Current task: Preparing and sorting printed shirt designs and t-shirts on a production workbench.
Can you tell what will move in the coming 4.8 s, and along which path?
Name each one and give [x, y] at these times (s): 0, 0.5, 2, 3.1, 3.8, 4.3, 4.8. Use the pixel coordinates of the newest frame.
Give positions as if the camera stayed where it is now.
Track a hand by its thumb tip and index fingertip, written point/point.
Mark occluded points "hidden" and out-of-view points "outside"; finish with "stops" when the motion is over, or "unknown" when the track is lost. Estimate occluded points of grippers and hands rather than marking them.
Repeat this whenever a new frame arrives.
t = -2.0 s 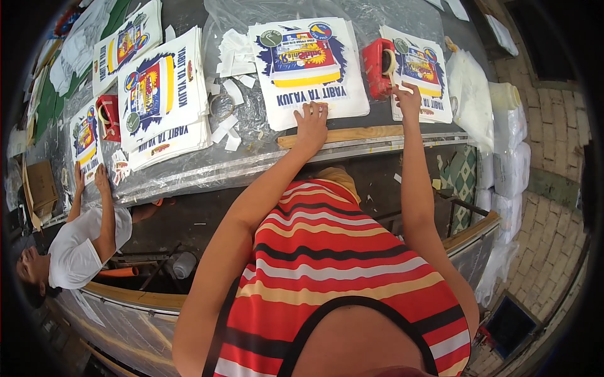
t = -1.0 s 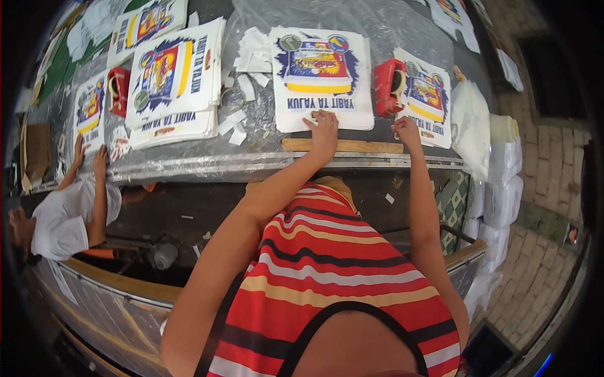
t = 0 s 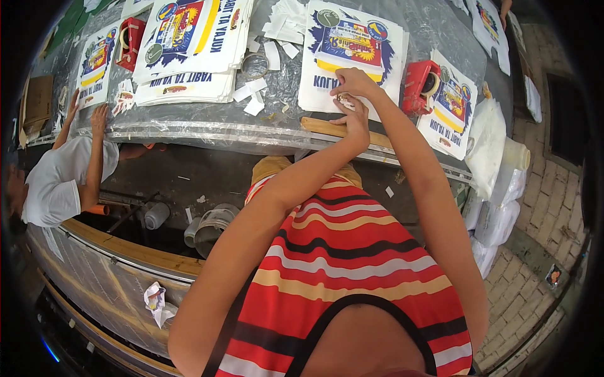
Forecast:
printed shirt design sheet: [349, 55] [349, 55] [456, 107] [451, 105] stops
printed shirt design sheet: hidden hidden [352, 60] [352, 60] [348, 52] [354, 58] [350, 44]
left hand: [353, 123]/[356, 98] [347, 118]/[357, 97] [336, 177]/[333, 174] [300, 89]/[283, 79] [291, 56]/[289, 61] [306, 74]/[301, 86] [309, 69]/[304, 80]
right hand: [334, 92]/[346, 84] [343, 82]/[351, 80] [469, 144]/[471, 143] [394, 133]/[401, 121] [386, 129]/[390, 116] stops

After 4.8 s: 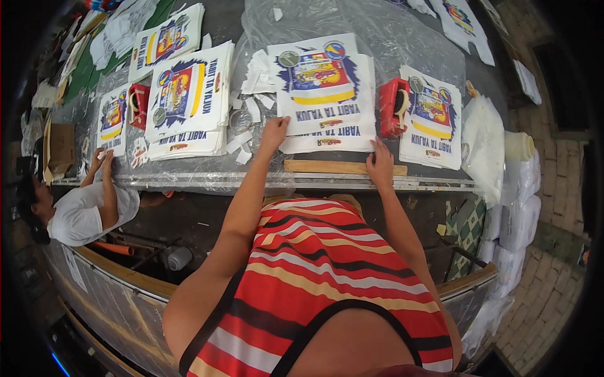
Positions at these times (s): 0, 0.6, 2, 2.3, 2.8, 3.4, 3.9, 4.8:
small paper logo label: hidden [261, 101] [274, 95] [302, 127] [300, 130] [329, 127] [330, 128] [335, 129]
left hand: [287, 117]/[286, 127] [270, 106]/[266, 107] [261, 96]/[265, 99] [289, 126]/[288, 129] [291, 127]/[289, 127] [321, 125]/[318, 125] [321, 129]/[314, 121] [326, 135]/[321, 129]
right hand: [372, 156]/[373, 141] [371, 155]/[376, 138] [369, 149]/[377, 130] [369, 146]/[373, 128] [371, 148]/[370, 131] [343, 123]/[344, 121] [341, 128]/[346, 122] [339, 131]/[342, 122]

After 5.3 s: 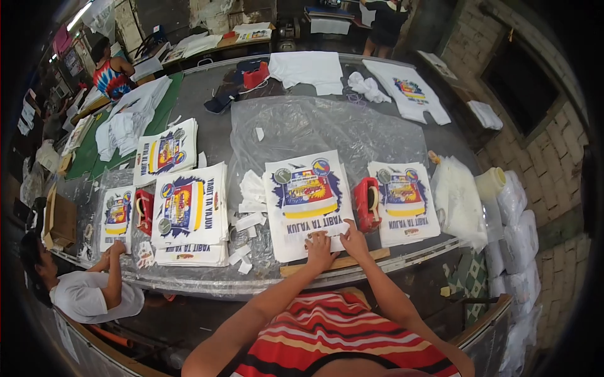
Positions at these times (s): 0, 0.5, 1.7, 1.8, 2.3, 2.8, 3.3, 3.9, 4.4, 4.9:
right hand: [342, 234]/[346, 220] [373, 226]/[378, 222] [371, 211]/[370, 212] [374, 209]/[374, 208] [376, 216]/[374, 216] [374, 215]/[373, 218] [371, 218]/[369, 221] [370, 218]/[371, 221] [368, 237]/[371, 239] [343, 235]/[345, 236]

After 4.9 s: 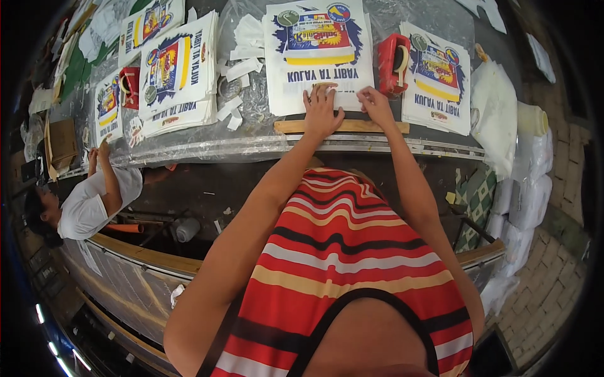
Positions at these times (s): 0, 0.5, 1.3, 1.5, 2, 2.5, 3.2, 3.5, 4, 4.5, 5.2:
right hand: [358, 95]/[360, 97] [343, 92]/[349, 93] [348, 89]/[360, 87] [358, 84]/[367, 81] [402, 80]/[405, 80] [401, 76]/[406, 76] [401, 87]/[409, 81] [396, 102]/[401, 97] [337, 84]/[340, 80] [312, 85]/[312, 80] [310, 86]/[324, 82]

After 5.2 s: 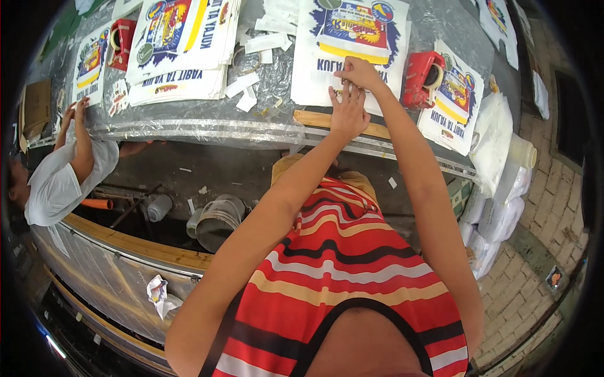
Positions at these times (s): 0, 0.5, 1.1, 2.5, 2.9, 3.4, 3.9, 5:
printed shirt design sheet: [351, 40] [351, 40] [357, 47] [470, 102] [451, 92] stops
small paper logo label: [349, 83] hidden hidden [459, 134] [457, 135] [453, 136] stops
left hand: [366, 111]/[361, 88] [357, 107]/[358, 87] [360, 99]/[360, 93] [420, 156]/[421, 147] [405, 151]/[403, 144] [385, 153]/[381, 148] [386, 160]/[383, 152] [356, 135]/[353, 128]
right hand: [335, 74]/[350, 73] [414, 120]/[414, 119] [425, 144]/[424, 144] [467, 138]/[467, 133] [465, 140]/[467, 139] [465, 137]/[471, 140] [462, 139]/[469, 141] [455, 142]/[458, 140]

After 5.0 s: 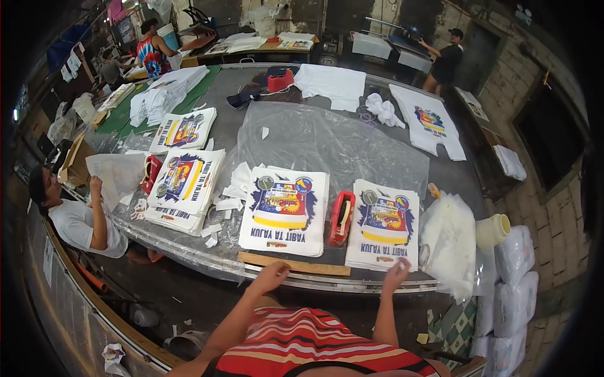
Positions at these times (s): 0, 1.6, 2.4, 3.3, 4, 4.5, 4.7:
small paper logo label: hidden hidden hidden [237, 198] [247, 240] stops
left hand: [288, 273]/[288, 269] [231, 248]/[231, 246] [224, 201]/[224, 188] [237, 198]/[230, 200] [237, 244]/[235, 246] stops
right hand: [398, 263]/[401, 260] [324, 265]/[326, 263] [319, 269]/[319, 264] [321, 268]/[319, 265] stops

